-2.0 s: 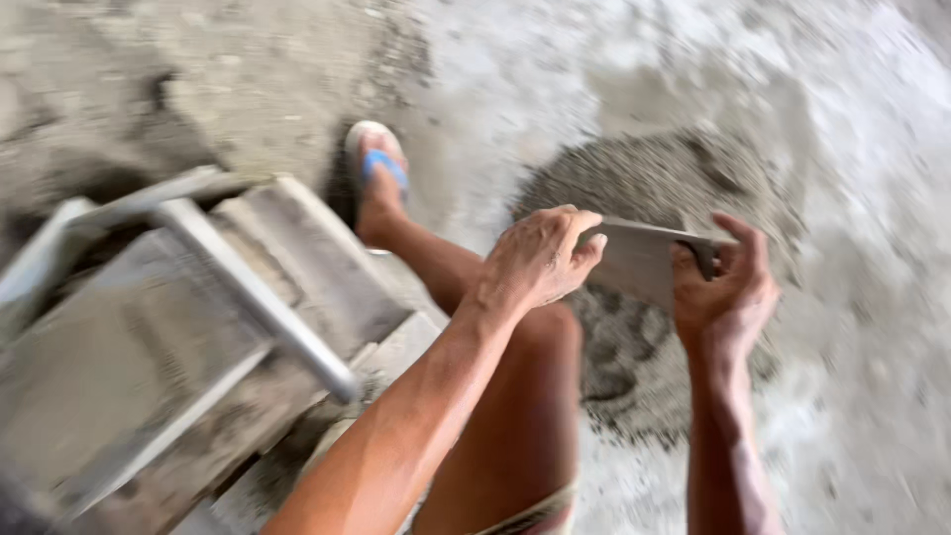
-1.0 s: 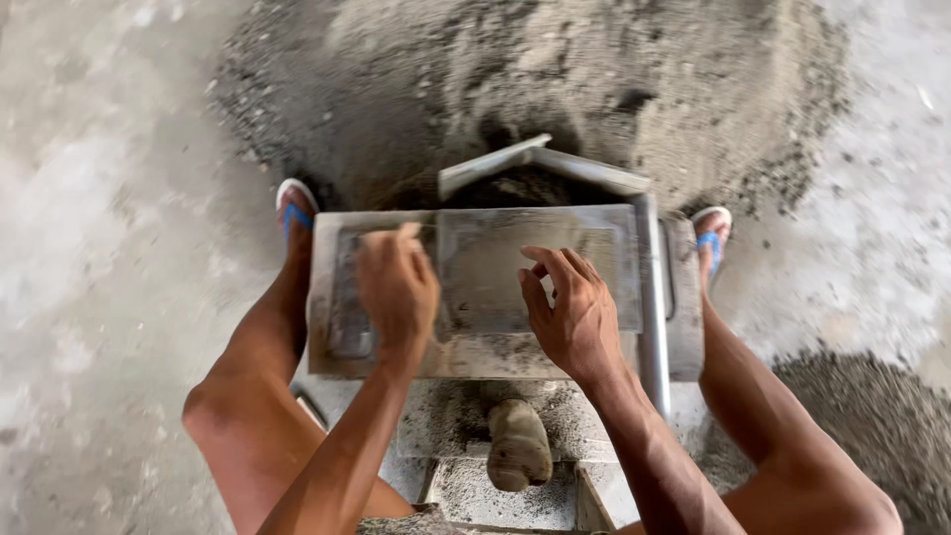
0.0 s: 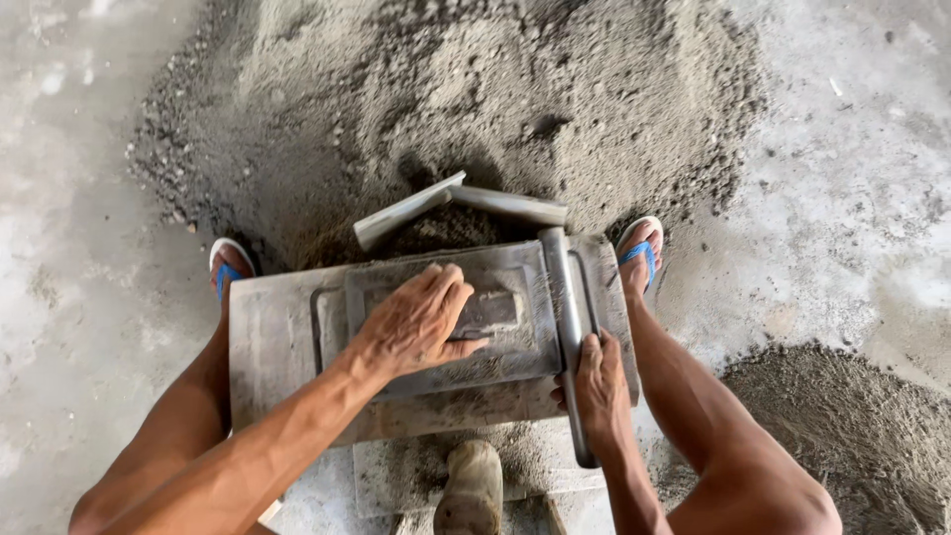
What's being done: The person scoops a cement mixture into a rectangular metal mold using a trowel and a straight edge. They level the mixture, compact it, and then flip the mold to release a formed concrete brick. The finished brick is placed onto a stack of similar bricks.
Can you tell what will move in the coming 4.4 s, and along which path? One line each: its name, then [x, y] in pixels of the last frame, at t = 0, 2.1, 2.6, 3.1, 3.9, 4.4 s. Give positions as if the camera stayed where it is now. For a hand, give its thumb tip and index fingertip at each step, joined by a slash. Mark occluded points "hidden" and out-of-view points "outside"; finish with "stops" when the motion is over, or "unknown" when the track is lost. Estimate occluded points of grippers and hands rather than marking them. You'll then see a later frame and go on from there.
rectangular press lid with handle: [464, 315] [445, 320] stops
steel pipe: [569, 342] [468, 402] [465, 399] [456, 356] [485, 403] [496, 403]
left hand: [488, 352]/[459, 306] [403, 381]/[384, 305] [417, 398]/[391, 302] [398, 396]/[372, 306] [420, 387]/[396, 304] [418, 390]/[388, 310]
right hand: [599, 344]/[590, 342] [431, 354]/[438, 384] [443, 379]/[454, 391] [422, 356]/[422, 367] [461, 374]/[467, 395] [474, 378]/[458, 406]

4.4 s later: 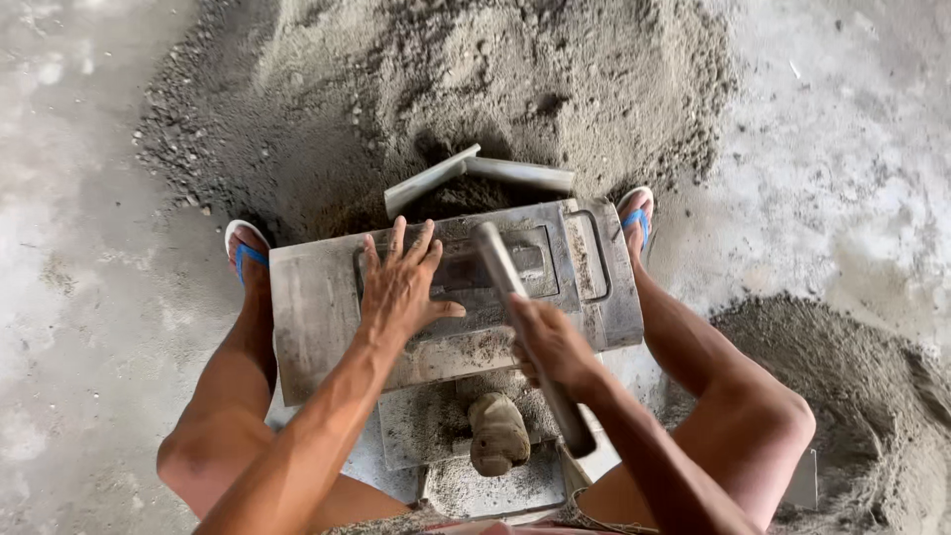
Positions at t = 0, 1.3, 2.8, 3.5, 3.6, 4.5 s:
rectangular press lid with handle: [478, 272] [478, 272] [517, 477] [522, 478] [539, 464] [372, 329]
steel pipe: [535, 339] [606, 287] stops
rectangular metal mold with handles: [481, 275] [486, 285] [510, 442] [498, 412] stops
left hand: [470, 328]/[437, 264] [376, 255]/[371, 274] [405, 419]/[409, 446] [456, 429]/[455, 442] [531, 474]/[509, 452] [402, 343]/[364, 338]
right hand: [522, 311]/[505, 341] [602, 246]/[604, 235] [616, 400]/[614, 411] [629, 432]/[613, 415] [624, 463]/[610, 434] [411, 333]/[390, 290]

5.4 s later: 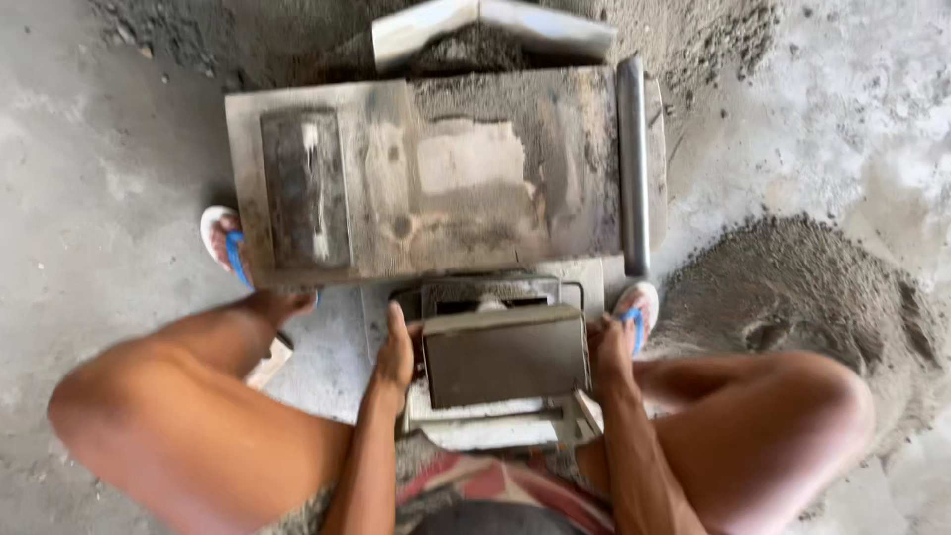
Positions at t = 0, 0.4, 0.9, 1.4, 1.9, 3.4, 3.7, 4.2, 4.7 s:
fresh concrete brick: [505, 357] [500, 283] hidden hidden hidden outside outside outside outside
left hand: [396, 299]/[430, 319] [372, 240]/[410, 257] unknown
right hand: [611, 308]/[589, 312] [583, 244]/[565, 261] unknown

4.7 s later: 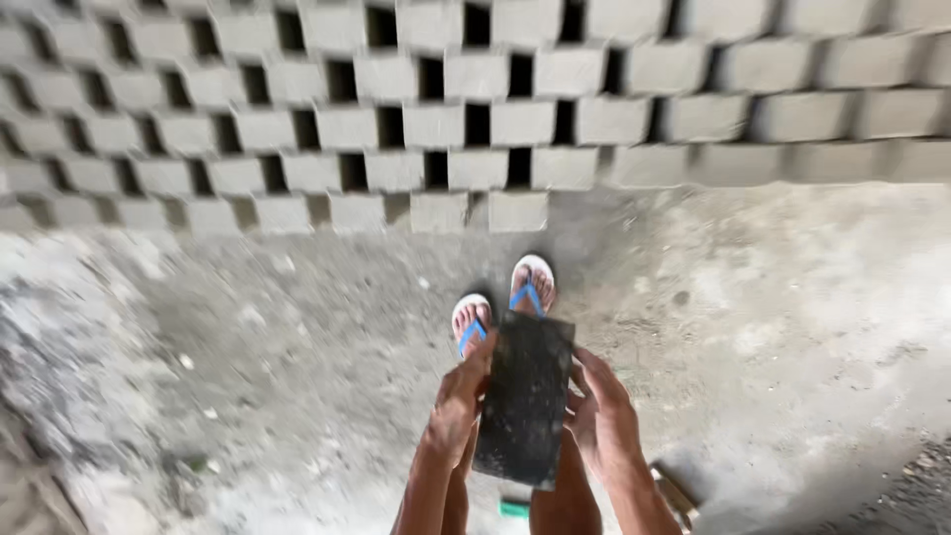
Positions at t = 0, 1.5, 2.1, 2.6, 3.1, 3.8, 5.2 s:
black rectangular base plate: [526, 398] outside outside outside outside outside outside
left hand: [478, 357]/[501, 337] outside outside outside outside outside outside
right hand: [583, 368]/[572, 350] outside outside outside outside outside outside

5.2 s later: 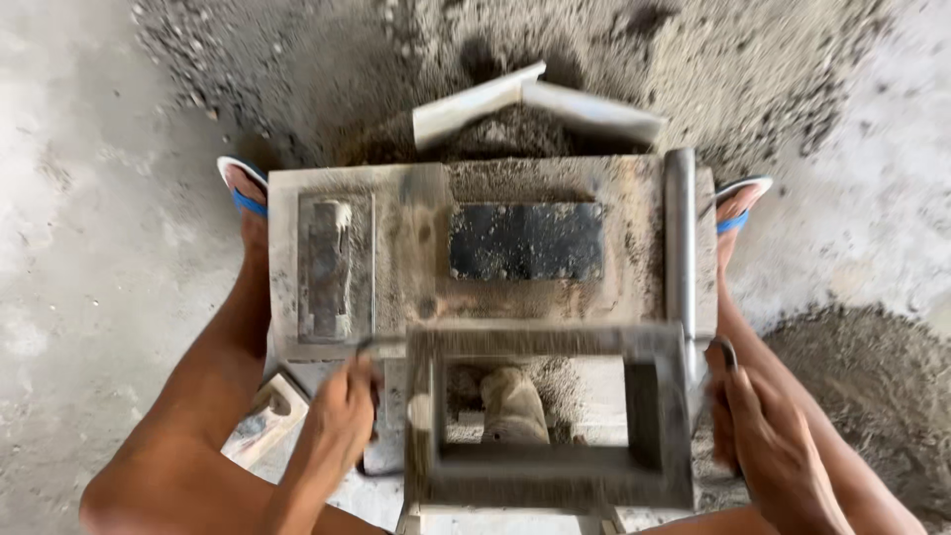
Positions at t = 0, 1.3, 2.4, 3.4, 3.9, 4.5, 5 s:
rectangular metal mold with handles: [547, 416] hidden [529, 248] stops
pale metal scooping blade: [475, 104] outside [443, 80] [464, 13] [505, 45] [543, 201] [449, 164]
gray metal scooping blade: [594, 114] outside [589, 66] [651, 13] [672, 19] [554, 297] [559, 212]
left hand: [366, 362]/[372, 375] outside [445, 75]/[442, 95] [468, 53]/[455, 32] [482, 92]/[477, 84] [496, 209]/[524, 205] [452, 246]/[429, 212]
right hand: [730, 374]/[713, 419] outside [593, 53]/[594, 84] [656, 36]/[648, 59] [711, 65]/[677, 113] [606, 286]/[605, 293] [635, 205]/[590, 203]

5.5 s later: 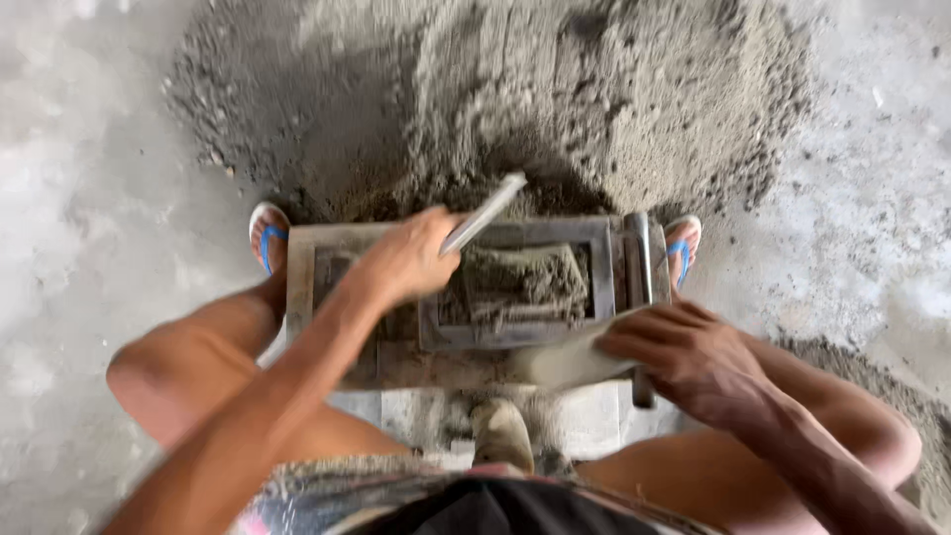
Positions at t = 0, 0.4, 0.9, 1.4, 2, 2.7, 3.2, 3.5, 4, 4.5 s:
rectangular metal mold with handles: [516, 285] [516, 285] [516, 285] [516, 285] [516, 285] [516, 285] [516, 285] [516, 285] [517, 277] [352, 359]
pale metal scooping blade: [475, 220] [480, 176] [435, 131] [438, 156] [491, 214] [365, 296] [476, 119] [474, 143] stops
gray metal scooping blade: [582, 360] [567, 238] [533, 173] [512, 224] [597, 313] [665, 307] [565, 105] [568, 125] stops
left hand: [458, 269]/[467, 240] [454, 208]/[493, 187] [421, 136]/[420, 122] [428, 182]/[421, 158] [469, 254]/[484, 225] [364, 334]/[351, 317] [464, 124]/[453, 111] [409, 161]/[408, 178] [385, 250]/[376, 267] [198, 389]/[188, 379]
right hand: [634, 348]/[602, 349] [603, 255]/[594, 257] [549, 163]/[543, 168] [560, 219]/[530, 220] [646, 329]/[623, 309] [677, 330]/[681, 349] [584, 117]/[598, 101] [613, 176]/[621, 172] [657, 255]/[657, 246] [161, 345]/[160, 345]

